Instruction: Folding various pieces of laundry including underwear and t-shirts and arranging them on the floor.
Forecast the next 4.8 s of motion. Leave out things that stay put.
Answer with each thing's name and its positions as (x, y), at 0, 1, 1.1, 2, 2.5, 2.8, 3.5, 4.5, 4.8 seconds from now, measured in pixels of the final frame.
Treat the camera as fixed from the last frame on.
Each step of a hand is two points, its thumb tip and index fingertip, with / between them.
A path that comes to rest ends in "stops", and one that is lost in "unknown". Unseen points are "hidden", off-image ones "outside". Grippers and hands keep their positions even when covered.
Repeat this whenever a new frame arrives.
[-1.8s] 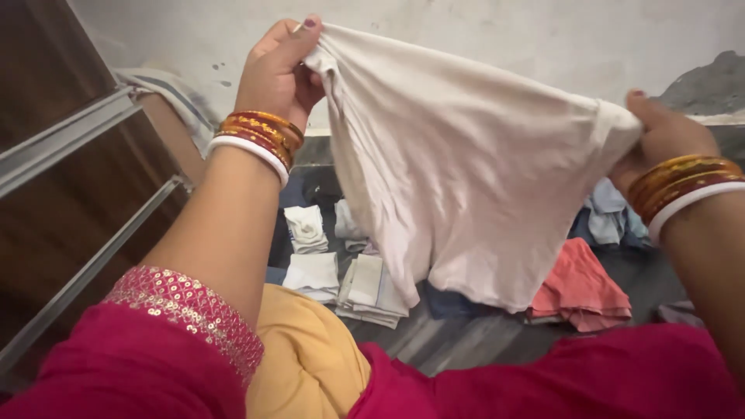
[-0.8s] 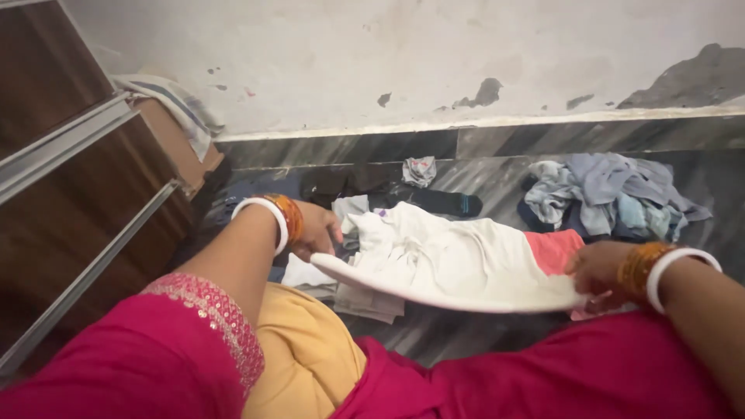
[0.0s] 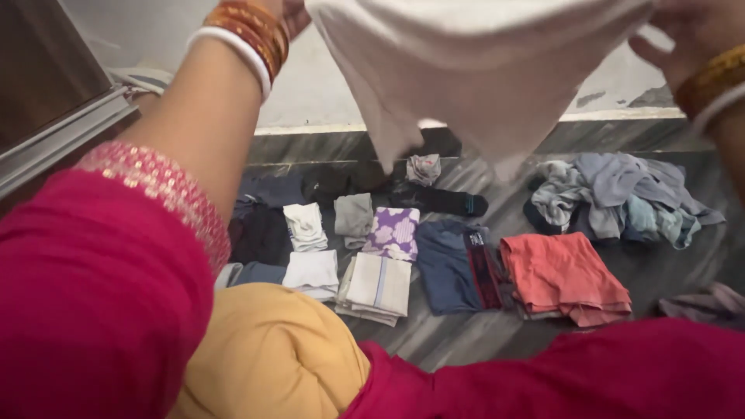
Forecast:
white cotton shorts: (477, 64) (450, 250) (442, 257) (431, 253) (397, 256) (403, 255) (481, 206) (588, 260) (590, 262)
right hand: outside (538, 221)/(530, 209) (526, 241)/(520, 223) (492, 236)/(496, 221) (434, 265)/(446, 264) (429, 280)/(430, 283) (526, 197)/(489, 216) (590, 299)/(610, 296) (649, 292)/(658, 305)

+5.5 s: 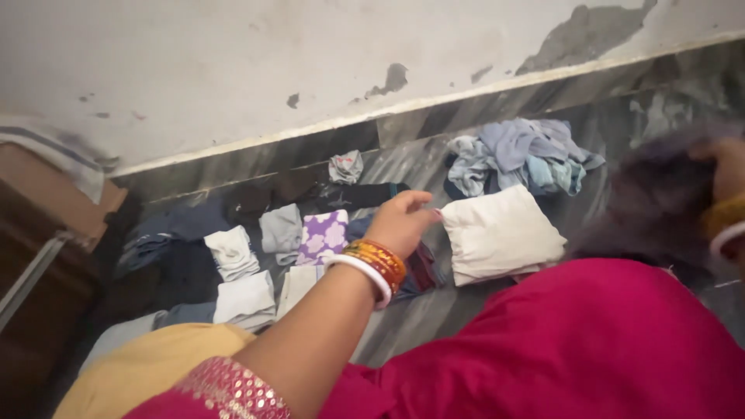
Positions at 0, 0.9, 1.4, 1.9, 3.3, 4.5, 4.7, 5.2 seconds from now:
mauve underwear: hidden (323, 324) (345, 314) (356, 256) (340, 233) (355, 269) (351, 271) (385, 228)
left hand: (439, 215)/(431, 198) (385, 212)/(396, 200) (363, 229)/(352, 203) (334, 206)/(356, 189) (354, 139)/(307, 97) (402, 261)/(368, 197) (419, 261)/(396, 211) (366, 244)/(348, 257)

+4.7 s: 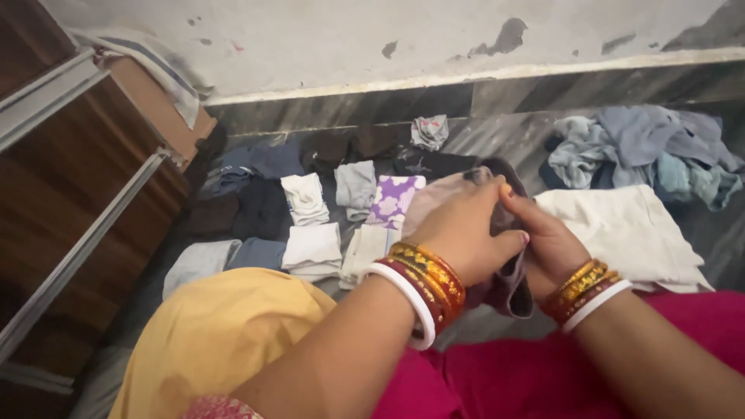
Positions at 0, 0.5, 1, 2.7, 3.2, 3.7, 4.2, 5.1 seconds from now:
mauve underwear: (477, 227) (488, 191) (462, 240) (450, 224) stops
maroon-pink underwear: hidden hidden hidden hidden outside outside outside (485, 221)
left hand: (516, 236)/(500, 175) (442, 208)/(418, 218) (440, 266)/(428, 247) (505, 273)/(499, 220) (527, 271)/(530, 231) (537, 268)/(543, 235) (553, 249)/(557, 217) (467, 147)/(446, 138)
right hand: (507, 196)/(476, 200) (510, 187)/(500, 192) (475, 239)/(511, 213) (658, 217)/(638, 208) unknown

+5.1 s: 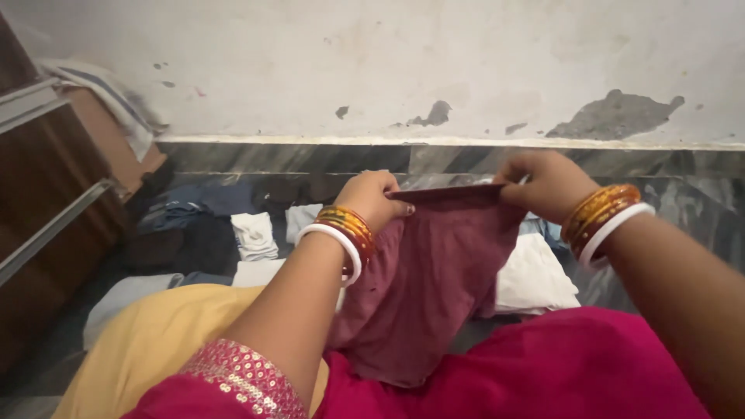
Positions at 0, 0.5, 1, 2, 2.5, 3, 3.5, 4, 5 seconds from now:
maroon-pink underwear: (425, 279) (378, 257) (379, 233) (398, 236) (397, 226) (393, 237) (369, 214) (364, 216) (346, 235)
left hand: (408, 209)/(390, 200) (405, 214)/(400, 206) (330, 172)/(334, 172) (333, 262)/(342, 253) (323, 202)/(331, 199) (343, 241)/(345, 232) (373, 221)/(362, 193) (359, 153)/(364, 148) (331, 156)/(347, 142)
right hand: (506, 194)/(498, 190) (419, 206)/(410, 200) (425, 150)/(429, 148) (466, 242)/(478, 249) (482, 239)/(490, 227) (444, 251)/(439, 237) (382, 233)/(374, 195) (401, 186)/(376, 157) (409, 171)/(365, 205)

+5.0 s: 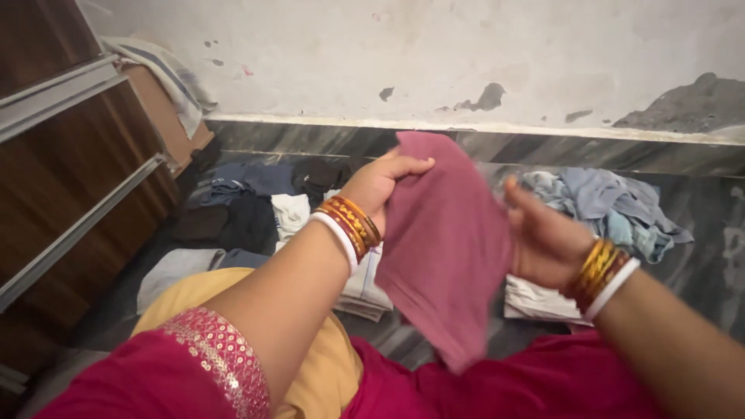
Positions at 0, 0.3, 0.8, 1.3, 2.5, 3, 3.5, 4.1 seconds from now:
maroon-pink underwear: (446, 244) (465, 263) (502, 227) (478, 255) (480, 302) stops
blue-grey underwear: (611, 198) (611, 198) (611, 198) (611, 198) (644, 214) (621, 190) (488, 285) (475, 281)
left hand: (426, 159)/(441, 143) (402, 203)/(387, 213) (438, 184)/(443, 180) (436, 225)/(414, 212) (494, 240)/(491, 239) (514, 201)/(521, 233) (490, 231)/(498, 221) (443, 215)/(459, 163)
right hand: (510, 178)/(453, 210) (515, 226)/(505, 210) (550, 236)/(566, 227) (448, 316)/(442, 285) (590, 234)/(601, 227) (628, 141)/(624, 140) (517, 278)/(518, 266) (492, 221)/(474, 166)

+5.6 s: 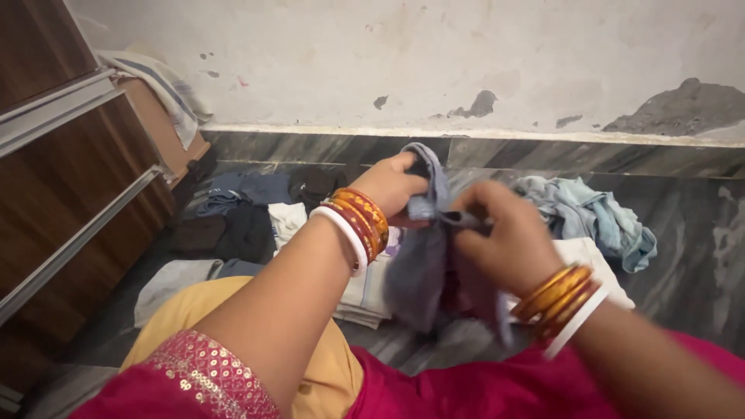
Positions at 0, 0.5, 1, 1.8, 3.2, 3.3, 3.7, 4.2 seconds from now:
blue-grey underwear: (431, 250) (436, 263) (475, 228) (473, 253) (458, 250) (458, 251) (465, 262) (465, 262)
left hand: (429, 186)/(438, 173) (443, 204)/(445, 207) (485, 207)/(468, 181) (437, 244)/(430, 208) (447, 298)/(444, 258) (446, 302)/(446, 264) (452, 278)/(453, 260) (474, 280)/(482, 263)
right hand: (464, 236)/(459, 211) (461, 244)/(461, 220) (405, 303)/(406, 257) (510, 222)/(491, 224) (450, 301)/(459, 257) (449, 302)/(458, 260) (478, 250)/(480, 249) (559, 262)/(574, 247)

